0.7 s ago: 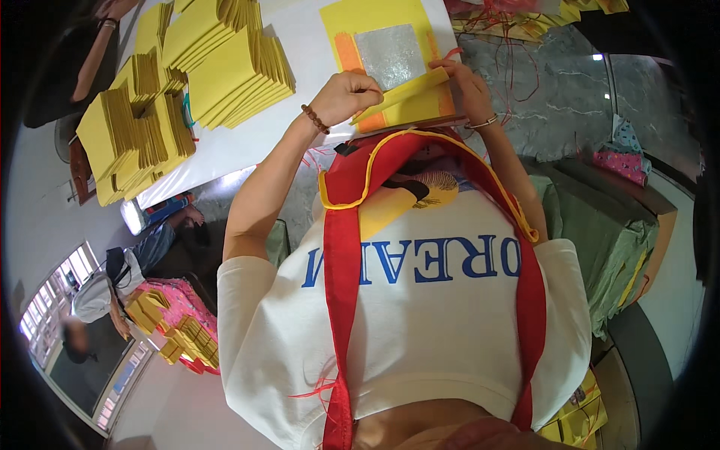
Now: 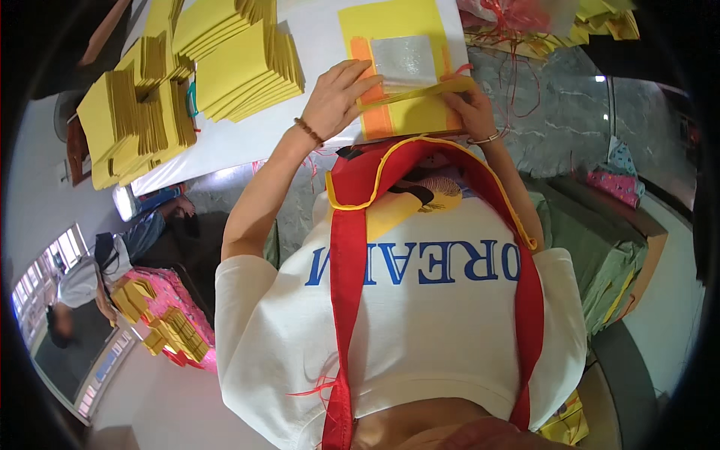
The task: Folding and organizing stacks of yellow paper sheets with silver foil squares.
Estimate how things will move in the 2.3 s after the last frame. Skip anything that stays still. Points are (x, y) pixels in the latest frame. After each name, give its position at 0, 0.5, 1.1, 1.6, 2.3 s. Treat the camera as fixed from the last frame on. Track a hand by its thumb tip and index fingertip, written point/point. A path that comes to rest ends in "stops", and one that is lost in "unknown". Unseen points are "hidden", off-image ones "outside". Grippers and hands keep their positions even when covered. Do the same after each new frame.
yellow paper sheet with silver foil square: (403, 70) (401, 71) (398, 55) stops
left hand: (361, 108)/(380, 78) (364, 118)/(379, 100) (367, 77)/(362, 70) (379, 70)/(368, 43) (421, 97)/(420, 62)
right hand: (444, 98)/(442, 82) (443, 129)/(436, 107) (432, 81)/(438, 55) (431, 78)/(438, 55) (422, 115)/(425, 81)

